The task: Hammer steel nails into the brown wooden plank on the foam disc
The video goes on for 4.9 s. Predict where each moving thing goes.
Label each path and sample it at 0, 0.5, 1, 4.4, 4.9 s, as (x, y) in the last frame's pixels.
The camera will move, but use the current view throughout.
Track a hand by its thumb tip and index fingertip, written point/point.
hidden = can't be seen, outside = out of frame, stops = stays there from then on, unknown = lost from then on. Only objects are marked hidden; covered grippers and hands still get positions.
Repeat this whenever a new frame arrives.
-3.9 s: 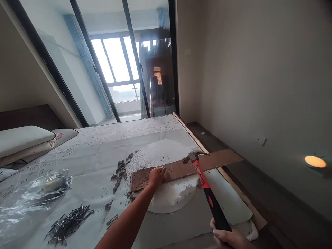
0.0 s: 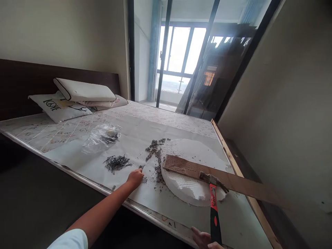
red and black claw hammer: hidden hidden (223, 199) (214, 188) (220, 196)
steel nail: (142, 170) (145, 164) hidden hidden hidden
left hand: (140, 177)/(141, 179) (144, 168)/(145, 168) unknown

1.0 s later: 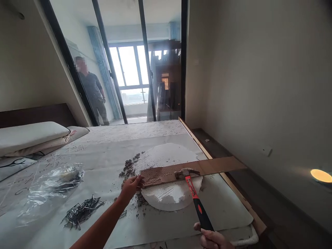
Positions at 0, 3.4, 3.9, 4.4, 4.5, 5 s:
red and black claw hammer: (196, 199) (189, 190) (196, 195) (204, 202) stops
steel nail: hidden hidden hidden (121, 215) (122, 214) (128, 193)
right hand: (204, 230)/(196, 231) (205, 224)/(201, 219) unknown

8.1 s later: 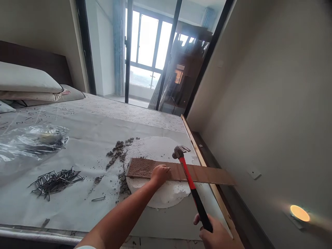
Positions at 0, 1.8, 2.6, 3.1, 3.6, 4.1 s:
red and black claw hammer: (192, 187) (197, 210) (197, 206) (197, 205) (196, 203) (198, 190)
steel nail: (98, 199) (102, 193) (174, 164) (172, 167) stops
left hand: (170, 171)/(170, 174) (97, 197)/(100, 200) (177, 164)/(171, 171) (174, 165)/(170, 172) (174, 167)/(171, 172) (173, 169)/(171, 173)
right hand: (202, 235)/(196, 227) outside/(191, 246) outside/(195, 244) outside/(197, 246) outside/(197, 243) (206, 232)/(203, 228)

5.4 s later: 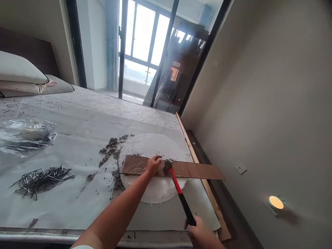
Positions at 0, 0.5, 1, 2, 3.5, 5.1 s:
red and black claw hammer: hidden (186, 202) (140, 230) (141, 216) stops
left hand: (159, 161)/(162, 158) (159, 158)/(163, 157) (114, 180)/(121, 175) (145, 178)/(150, 172) (145, 179)/(150, 170) (143, 174)/(144, 177)

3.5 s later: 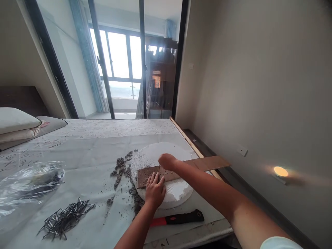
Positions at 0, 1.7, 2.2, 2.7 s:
left hand: (161, 187)/(164, 177) (158, 183)/(160, 185) (157, 181)/(159, 182) unknown
right hand: (161, 165)/(162, 165) (160, 181)/(162, 178) (161, 169)/(160, 171) (163, 191)/(165, 195)

